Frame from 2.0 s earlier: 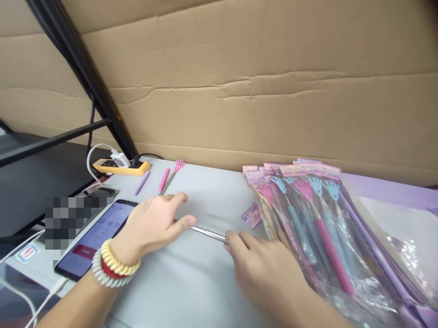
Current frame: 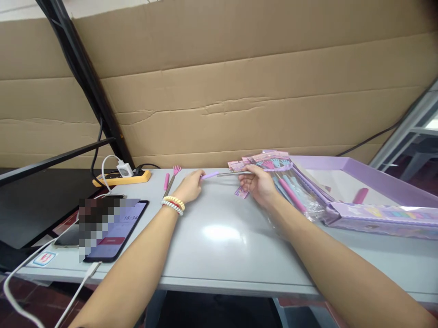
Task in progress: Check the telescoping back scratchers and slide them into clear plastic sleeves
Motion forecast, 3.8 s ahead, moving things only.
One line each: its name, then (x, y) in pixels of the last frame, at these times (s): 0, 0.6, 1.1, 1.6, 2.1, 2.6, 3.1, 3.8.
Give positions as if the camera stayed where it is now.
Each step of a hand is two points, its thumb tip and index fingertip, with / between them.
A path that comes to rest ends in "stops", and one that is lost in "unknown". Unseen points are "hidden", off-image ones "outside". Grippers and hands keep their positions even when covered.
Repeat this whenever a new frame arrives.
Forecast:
purple telescoping back scratcher: (250, 172) (247, 175) (248, 178) (247, 183) (247, 185) (220, 177) (215, 184) (215, 187)
purple handle grip: (209, 176) (205, 178) (208, 180) (215, 187) (224, 191) (200, 179) (197, 182) (199, 185)
left hand: (200, 179)/(205, 177) (197, 184)/(201, 182) (208, 180)/(204, 188) (216, 185)/(211, 195) (225, 188)/(219, 202) (205, 173)/(199, 186) (195, 176)/(192, 185) (200, 178)/(193, 186)
right hand: (246, 166)/(244, 170) (246, 172)/(239, 172) (250, 176)/(245, 175) (246, 180)/(242, 182) (243, 183)/(238, 186) (260, 156)/(242, 162) (224, 188)/(226, 194) (224, 188)/(229, 197)

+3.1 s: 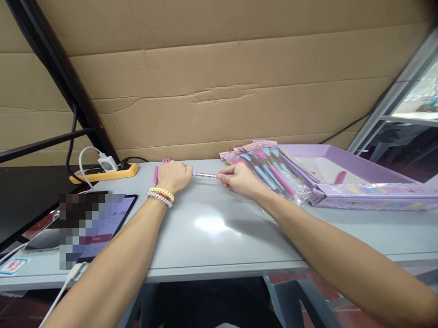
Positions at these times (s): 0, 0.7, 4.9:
purple telescoping back scratcher: (207, 175) (208, 177) (204, 186)
purple handle grip: (188, 173) (191, 176) (184, 190)
left hand: (187, 168)/(183, 178) (192, 169)/(185, 179) (194, 172)/(192, 175)
right hand: (216, 178)/(218, 184) (216, 178)/(222, 187) (311, 137)/(320, 141)

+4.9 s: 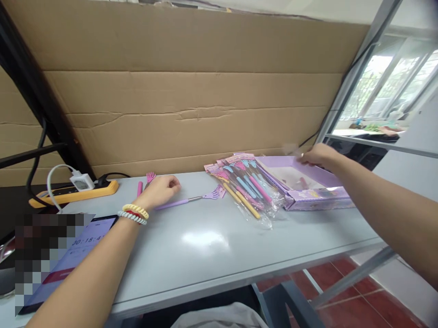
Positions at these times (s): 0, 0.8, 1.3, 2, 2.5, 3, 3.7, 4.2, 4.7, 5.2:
purple telescoping back scratcher: (192, 200) (190, 198) (181, 197) (208, 180) (221, 187) (211, 187) (210, 183) (204, 185) stops
purple handle grip: (171, 205) (178, 201) (169, 215) (198, 198) (238, 212) (231, 211) hidden hidden hidden hidden
clear plastic sleeve: (294, 153) (206, 171) (212, 180) (209, 192) (209, 205) (204, 202) (179, 176) (163, 168) (169, 172) (168, 169)
left hand: (181, 186)/(179, 189) (181, 198)/(178, 202) (178, 203)/(177, 201) (201, 197)/(198, 175) (208, 218)/(207, 200) (214, 223)/(204, 192) (189, 184)/(188, 190) (171, 172)/(169, 175) (184, 175)/(180, 174) (177, 170)/(182, 174)
right hand: (279, 152)/(286, 154) (211, 191)/(206, 171) (217, 188)/(210, 184) (203, 180)/(200, 187) (211, 185)/(217, 192) (209, 196)/(211, 193) (202, 188)/(212, 191) (202, 185)/(212, 196) stops

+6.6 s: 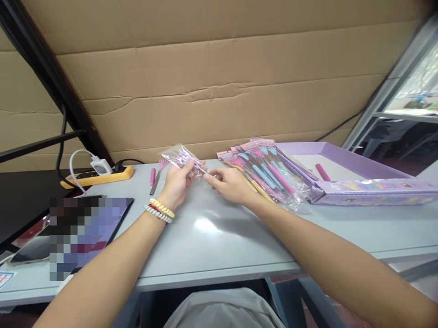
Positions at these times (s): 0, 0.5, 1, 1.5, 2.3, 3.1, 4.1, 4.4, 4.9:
purple telescoping back scratcher: (204, 172) (180, 161) (179, 163) (191, 150) (201, 167) (197, 161) (174, 151) (179, 152) (195, 154)
purple handle grip: hidden (198, 173) (196, 177) (200, 172) (202, 179) (201, 178) (184, 170) (189, 171) (199, 175)
clear plastic sleeve: (182, 159) (172, 155) (164, 148) (188, 144) (200, 170) (196, 157) (169, 145) (174, 144) (192, 138)
left hand: (195, 158)/(196, 161) (192, 157)/(194, 161) (190, 156)/(192, 163) (211, 173)/(213, 178) (214, 183)/(209, 193) (210, 180)/(204, 171) (195, 166)/(187, 160) (201, 166)/(191, 161) (210, 177)/(206, 164)
right hand: (205, 177)/(210, 184) (204, 184)/(210, 182) (203, 193)/(209, 185) (204, 189)/(214, 173) (201, 198)/(201, 176) (206, 198)/(200, 166) (206, 199)/(199, 177) (208, 187)/(205, 188) (209, 181)/(208, 184)

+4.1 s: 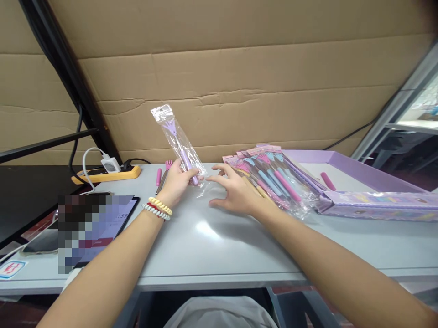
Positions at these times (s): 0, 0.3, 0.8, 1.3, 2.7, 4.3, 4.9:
purple telescoping back scratcher: (182, 153) (187, 154) (203, 157) (194, 155) (194, 161) (206, 182) (207, 186)
purple handle grip: (191, 172) (196, 173) (206, 178) (206, 174) (204, 182) (226, 182) (226, 184)
clear plastic sleeve: (178, 147) (183, 146) (201, 141) (188, 146) (188, 151) (202, 179) (206, 181)
left hand: (202, 169)/(194, 163) (208, 169)/(198, 163) (217, 181)/(213, 168) (218, 178)/(211, 169) (201, 162)/(197, 164) unknown
right hand: (211, 202)/(205, 180) (214, 191)/(210, 191) (216, 184)/(214, 187) (219, 178)/(222, 182) (212, 198)/(222, 198) (226, 168)/(234, 169) (226, 164)/(232, 170)

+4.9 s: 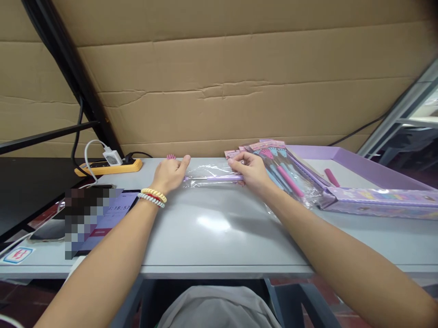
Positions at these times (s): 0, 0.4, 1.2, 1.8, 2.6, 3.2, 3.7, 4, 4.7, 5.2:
purple telescoping back scratcher: (209, 179) (211, 183) (211, 184) (209, 183) (193, 156) (196, 162) (194, 154) (190, 154) (202, 153) (205, 160)
purple handle grip: (228, 179) (233, 183) (230, 184) (227, 186) (210, 174) (208, 178) (202, 171) (198, 170) (209, 172) (212, 177)
clear plastic sleeve: (207, 175) (208, 179) (210, 179) (206, 180) (188, 151) (192, 154) (194, 151) (188, 150) (198, 142) (203, 150)
left hand: (188, 157)/(178, 178) (192, 158)/(182, 181) (196, 160)/(184, 183) (189, 158)/(182, 178) (210, 162)/(204, 164) (207, 163)/(203, 162) (209, 167)/(206, 166) (204, 165)/(201, 163) (219, 179)/(214, 168) (224, 184)/(218, 174)
right hand: (229, 158)/(234, 164) (255, 142)/(233, 166) (251, 148)/(235, 168) (222, 183)/(224, 179) (216, 178)/(219, 172) (212, 195)/(216, 188) (211, 194)/(213, 171) (217, 188)/(211, 189) (216, 181)/(218, 182) (217, 184)/(220, 183)

